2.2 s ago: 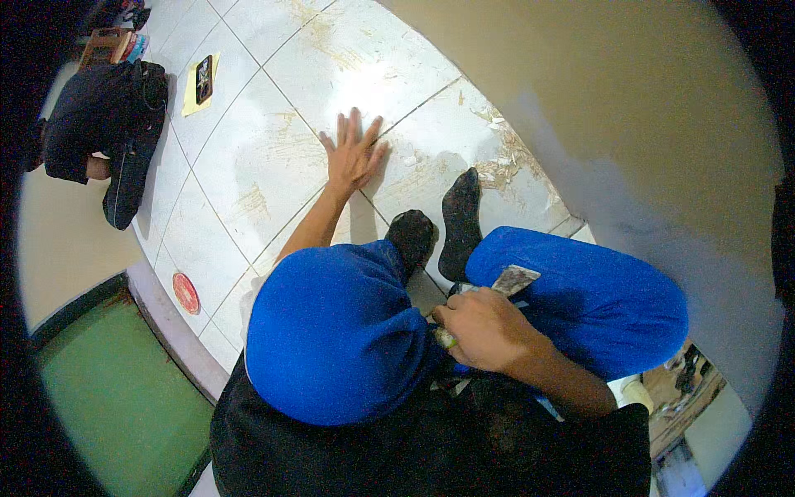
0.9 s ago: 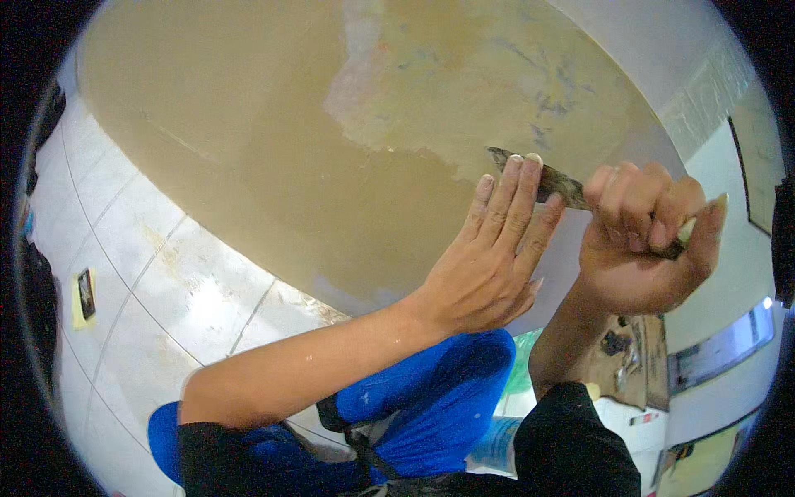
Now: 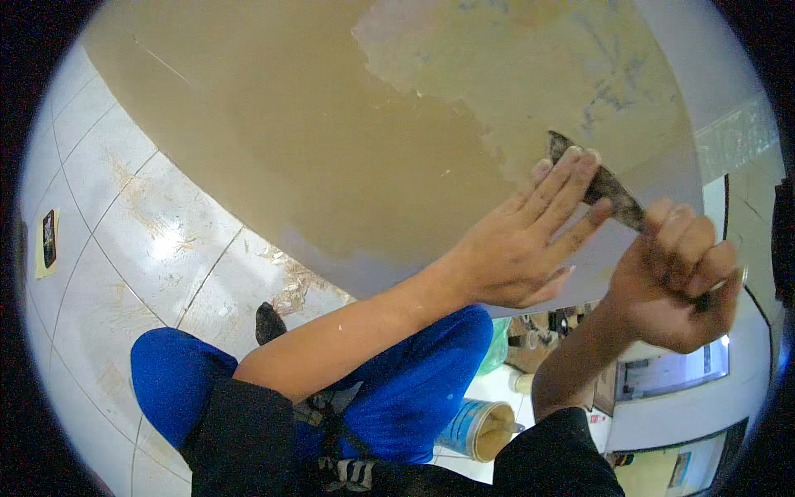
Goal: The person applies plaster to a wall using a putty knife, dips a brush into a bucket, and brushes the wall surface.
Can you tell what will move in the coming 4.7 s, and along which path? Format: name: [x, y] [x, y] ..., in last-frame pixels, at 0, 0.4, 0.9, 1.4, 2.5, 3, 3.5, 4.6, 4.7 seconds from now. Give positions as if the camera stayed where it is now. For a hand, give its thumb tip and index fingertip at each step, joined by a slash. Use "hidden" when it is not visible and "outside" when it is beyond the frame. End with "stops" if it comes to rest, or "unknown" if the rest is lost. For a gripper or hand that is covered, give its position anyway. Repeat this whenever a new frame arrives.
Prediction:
metal putty knife with pale handle: [631, 214] [580, 203] [629, 211] [588, 170] [599, 196] [560, 174] [540, 137] [483, 132] [471, 142]
left hand: [559, 273]/[597, 198] [540, 258]/[564, 194] [567, 269]/[604, 198] [555, 258]/[558, 154] [547, 264]/[559, 177] [537, 259]/[532, 170] [535, 234]/[535, 135] [498, 199]/[449, 128] [509, 214]/[467, 137]
right hand: [732, 282]/[690, 295] [699, 258]/[656, 278] [746, 314]/[701, 313] [734, 216]/[683, 248] [737, 278]/[670, 295] [715, 249]/[647, 262] [713, 207]/[643, 214] [620, 110]/[566, 150] [636, 152]/[575, 188]

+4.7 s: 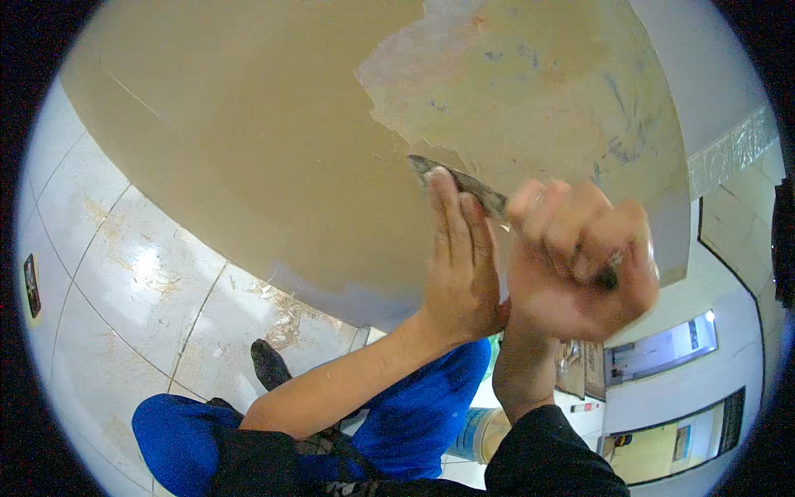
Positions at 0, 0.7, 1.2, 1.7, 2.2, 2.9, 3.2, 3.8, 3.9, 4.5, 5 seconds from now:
metal putty knife with pale handle: [499, 206] [549, 244] [541, 251] [572, 258] [559, 270] [569, 279] [601, 282] [576, 285] [611, 285] [653, 275] [577, 283]
left hand: [521, 259]/[489, 193] [545, 303]/[527, 227] [525, 308]/[517, 239] [538, 315]/[543, 248] [506, 316]/[533, 258] [512, 319]/[544, 262] [546, 324]/[576, 265] [518, 328]/[552, 272] [541, 331]/[579, 270] [563, 323]/[602, 265] [532, 334]/[555, 276]
right hand: [661, 249]/[607, 273] [682, 299]/[634, 315] [663, 302]/[620, 317] [669, 296]/[638, 308] [623, 312]/[603, 316] [640, 323]/[617, 332] [669, 342]/[646, 346] [650, 327]/[629, 339] [669, 338]/[652, 347] [720, 332]/[694, 337] [674, 332]/[648, 341]

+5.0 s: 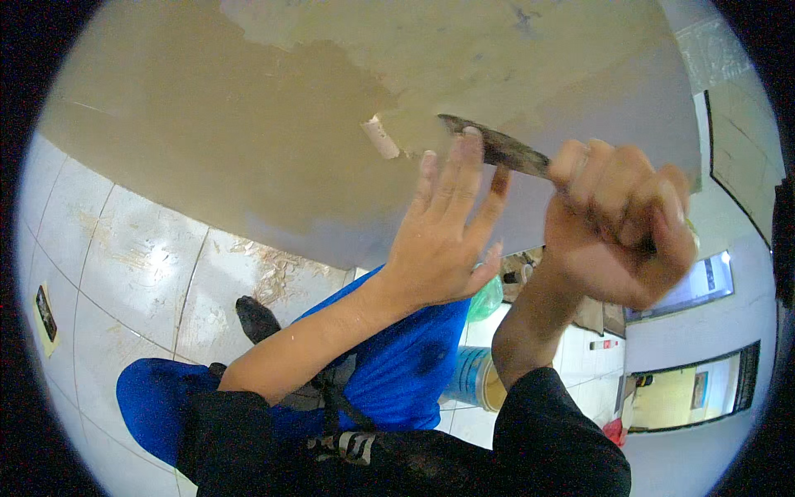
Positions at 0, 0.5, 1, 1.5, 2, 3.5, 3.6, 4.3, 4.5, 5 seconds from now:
metal putty knife with pale handle: [542, 165] [625, 153] [647, 144] [557, 157] [590, 173] [507, 190] [486, 188] [514, 178] [465, 188] [538, 176]
left hand: [509, 246]/[522, 168] [549, 241]/[568, 154] [562, 227]/[581, 142] [513, 242]/[522, 163] [524, 247]/[543, 169] [466, 255]/[483, 193] [455, 254]/[470, 193] [489, 255]/[490, 182] [456, 259]/[450, 192] [492, 250]/[505, 178]
right hand: [693, 223]/[655, 240] [739, 207]/[709, 226] [754, 214]/[726, 226] [685, 202]/[653, 222] [697, 228]/[667, 243] [595, 250]/[569, 264] [583, 246]/[557, 261] [621, 222]/[595, 241] [548, 217]/[533, 236] [637, 227]/[612, 241]

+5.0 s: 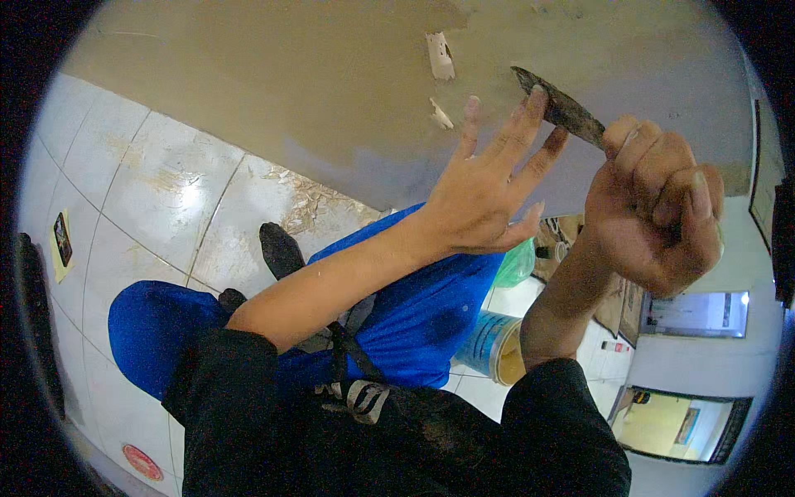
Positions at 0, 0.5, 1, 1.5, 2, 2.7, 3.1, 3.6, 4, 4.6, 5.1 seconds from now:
metal putty knife with pale handle: [598, 134] [481, 139] [538, 151] [522, 164] [465, 93] [553, 136] [433, 71] [564, 165] [540, 164] [430, 108] [484, 109]
left hand: [534, 209]/[560, 134] [471, 214]/[481, 153] [510, 236]/[520, 188] [489, 229]/[491, 197] [478, 168]/[460, 137] [522, 175]/[512, 152] [470, 138]/[465, 106] [534, 185]/[527, 165] [513, 174]/[502, 77] [456, 107]/[386, 20] [485, 97]/[450, 12]
right hand: [696, 207]/[668, 218] [544, 162]/[535, 178] [614, 196]/[593, 210] [581, 217]/[558, 229] [565, 133]/[533, 150] [642, 215]/[603, 222] [547, 155]/[504, 146] [620, 303]/[586, 247] [546, 226]/[559, 182] [447, 154]/[450, 108] [497, 151]/[504, 113]

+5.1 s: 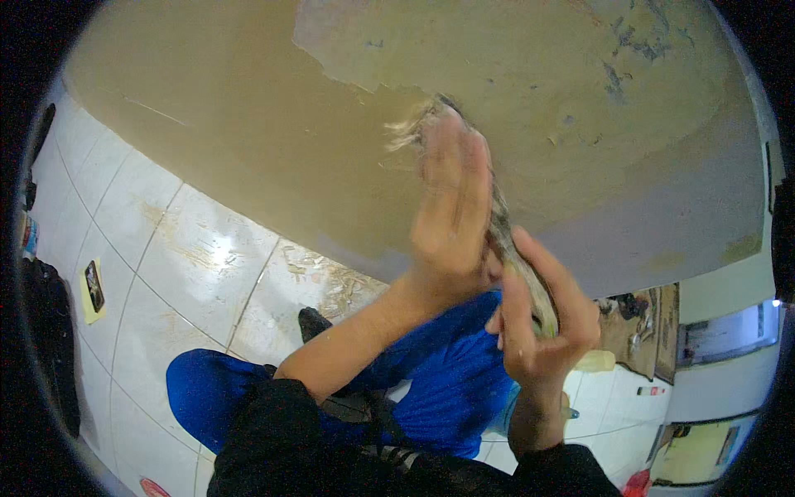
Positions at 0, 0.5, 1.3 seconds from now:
metal putty knife with pale handle: [502, 232] [518, 258] [489, 253]
left hand: [503, 215]/[465, 134] [522, 274]/[494, 166] [504, 270]/[464, 152]
right hand: [514, 271]/[520, 233] [518, 309]/[524, 270] [482, 311]/[495, 266]

